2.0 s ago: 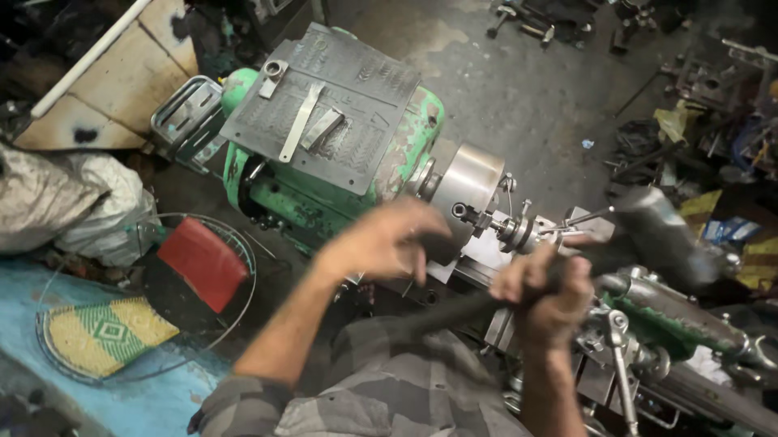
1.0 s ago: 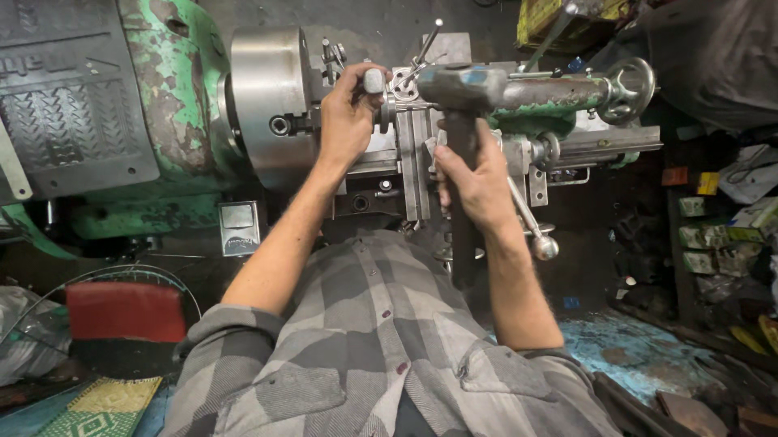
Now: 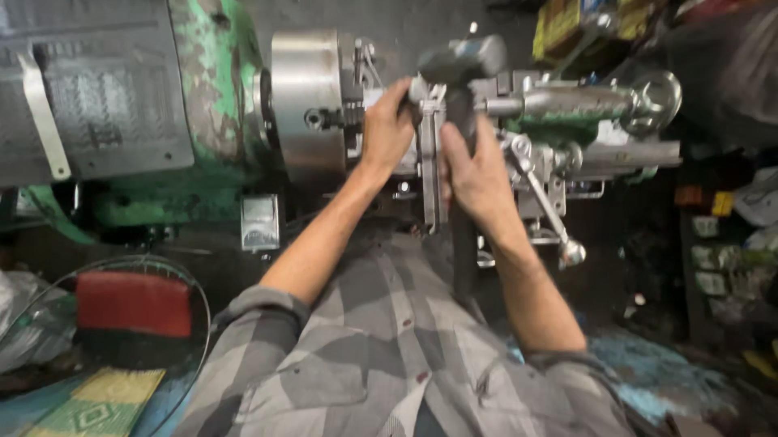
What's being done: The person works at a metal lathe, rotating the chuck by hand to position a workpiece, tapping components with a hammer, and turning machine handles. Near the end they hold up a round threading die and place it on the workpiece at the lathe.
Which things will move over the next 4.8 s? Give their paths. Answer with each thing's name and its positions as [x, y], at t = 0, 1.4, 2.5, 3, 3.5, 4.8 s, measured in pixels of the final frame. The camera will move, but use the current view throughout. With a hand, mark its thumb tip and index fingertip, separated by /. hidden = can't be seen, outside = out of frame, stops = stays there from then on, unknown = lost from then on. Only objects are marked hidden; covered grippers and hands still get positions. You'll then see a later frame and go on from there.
black-handled sledge hammer: [462, 134] [148, 140] [152, 152] stops
steel wedge chisel: [416, 92] [117, 127] stops
left hand: [413, 103]/[415, 77] [190, 246]/[183, 251] [277, 248]/[235, 228] [277, 244]/[237, 224] [283, 247]/[245, 227] [348, 203]/[344, 199]
right hand: [439, 139]/[444, 133] [704, 124]/[705, 109] [607, 93]/[607, 77] [611, 100]/[603, 93] stops

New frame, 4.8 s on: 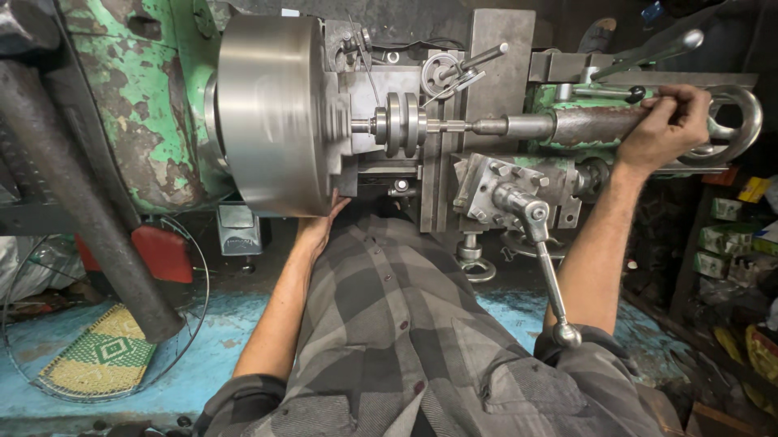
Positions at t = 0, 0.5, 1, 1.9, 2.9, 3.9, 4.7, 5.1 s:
left hand: [335, 186]/[332, 176] [337, 187]/[336, 178] [335, 186]/[335, 178] [354, 221]/[332, 219] [215, 97]/[214, 47] [253, 207]/[238, 213] [224, 147]/[194, 119] [252, 206]/[252, 210]

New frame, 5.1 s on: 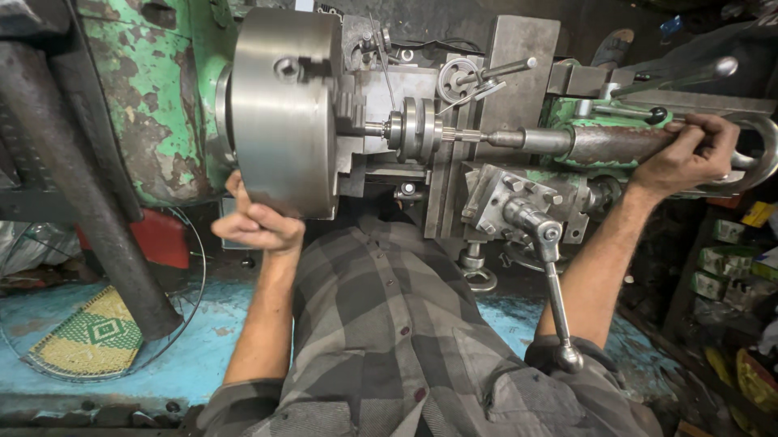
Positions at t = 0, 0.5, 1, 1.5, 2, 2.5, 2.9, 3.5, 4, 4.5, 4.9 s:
black-handled sledge hammer: [70, 168] [70, 168] [70, 168] [77, 167] [184, 276] [518, 211] [510, 191] [519, 203] [503, 228] [516, 188] [502, 205]
round steel lathe chuck: [286, 115] [288, 115] [295, 108] [295, 117] [295, 117] [298, 131] [298, 140] [283, 158] [272, 177] [294, 133] [304, 126]
left hand: [260, 200]/[258, 204] [279, 212]/[277, 196] [284, 197]/[284, 176] [99, 264]/[162, 225] [291, 330]/[287, 263] [320, 145]/[257, 112] [324, 148]/[267, 115] [340, 167]/[267, 138] [398, 286]/[387, 243] [345, 182]/[278, 129] [346, 183]/[281, 128]
right hand: [698, 128]/[691, 121] [700, 126]/[691, 120] [754, 118]/[751, 107] [764, 306]/[721, 245] [341, 200]/[320, 137] [441, 170]/[443, 114] [431, 147]/[427, 72] [435, 140]/[427, 59] [452, 203]/[466, 77] [444, 141]/[437, 70] [424, 149]/[428, 86]

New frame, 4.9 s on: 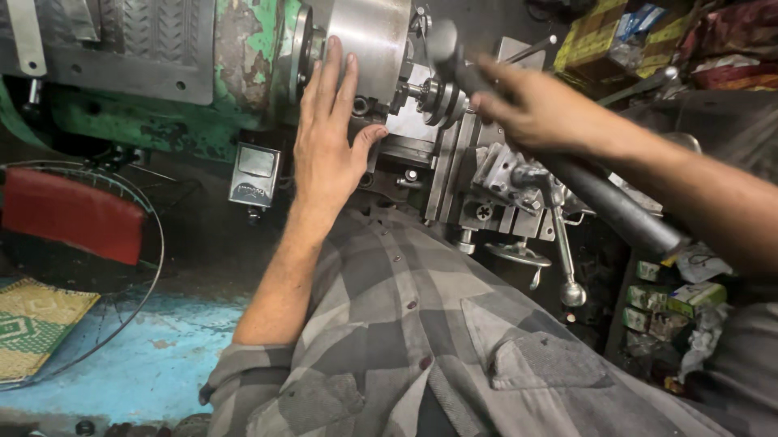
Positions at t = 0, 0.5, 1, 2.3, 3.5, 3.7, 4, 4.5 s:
black-handled sledge hammer: [535, 136] [453, 75] [171, 18] [177, 31] stops
round steel lathe chuck: [365, 67] [348, 62] stops
steel tailstock handwheel: [681, 146] [681, 146] [666, 161] stops
left hand: [384, 132]/[351, 58] [465, 183]/[445, 136] [188, 124]/[120, 47] [213, 176]/[204, 182] [252, 192]/[209, 171] [261, 203]/[220, 176] [269, 195]/[217, 168] [269, 193]/[217, 171]
right hand: [473, 90]/[475, 47] [543, 63]/outside [720, 148]/[735, 142] [619, 144]/[617, 132] [621, 150]/[613, 142] stops

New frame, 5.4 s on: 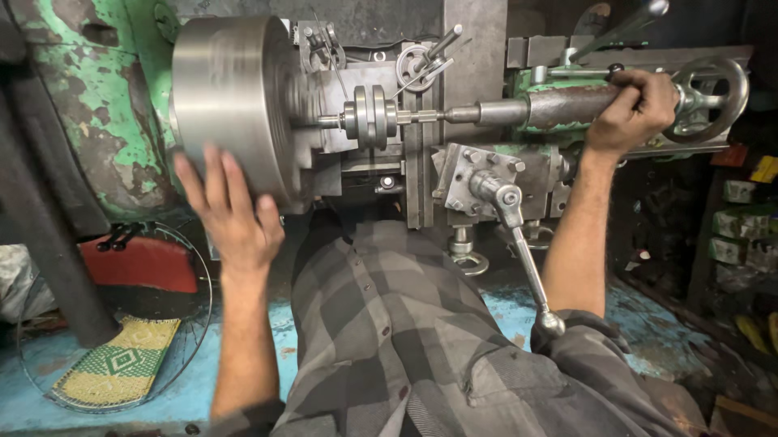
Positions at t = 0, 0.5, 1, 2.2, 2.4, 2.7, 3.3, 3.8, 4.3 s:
round steel lathe chuck: [235, 117] [246, 114] [247, 115] [243, 114] [241, 117] [241, 122] [241, 115] [243, 109] [265, 97]
left hand: [260, 199]/[221, 160] [187, 61]/[200, 24] [176, 45]/[201, 21] [186, 106]/[178, 70] [227, 208]/[199, 185] [265, 223]/[242, 206] [222, 204]/[204, 179] [237, 194]/[240, 185] [252, 173]/[251, 161]
right hand: [631, 87]/[619, 80] [630, 89]/[620, 82] [633, 93]/[624, 83] [635, 92]/[625, 82] [634, 91]/[625, 83] [635, 91]/[626, 83] [634, 91]/[624, 83] [652, 179]/[658, 143] [167, 291]/[154, 249]

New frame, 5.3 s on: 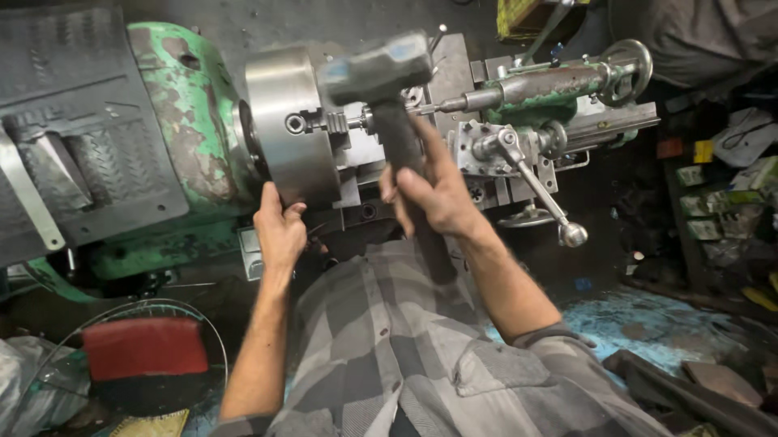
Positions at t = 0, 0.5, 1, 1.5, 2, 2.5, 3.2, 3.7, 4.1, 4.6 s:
black-handled sledge hammer: [401, 152] [569, 121] [447, 159] [241, 137] [114, 181] [116, 199] stops
left hand: [294, 205]/[288, 188] [294, 209]/[288, 188] [297, 206]/[271, 179] [299, 223]/[254, 194] [159, 236]/[106, 215] [283, 250]/[251, 241] [251, 255]/[229, 248] [265, 257]/[232, 250] [273, 260]/[231, 250] [286, 260]/[240, 251]
right hand: [399, 186]/[404, 124] [553, 122]/[606, 97] [433, 147]/[451, 114] [632, 135]/[660, 96] [636, 78]/[648, 67] [645, 53]/[639, 57] [578, 59]/[571, 48] [585, 63]/[573, 55] stops

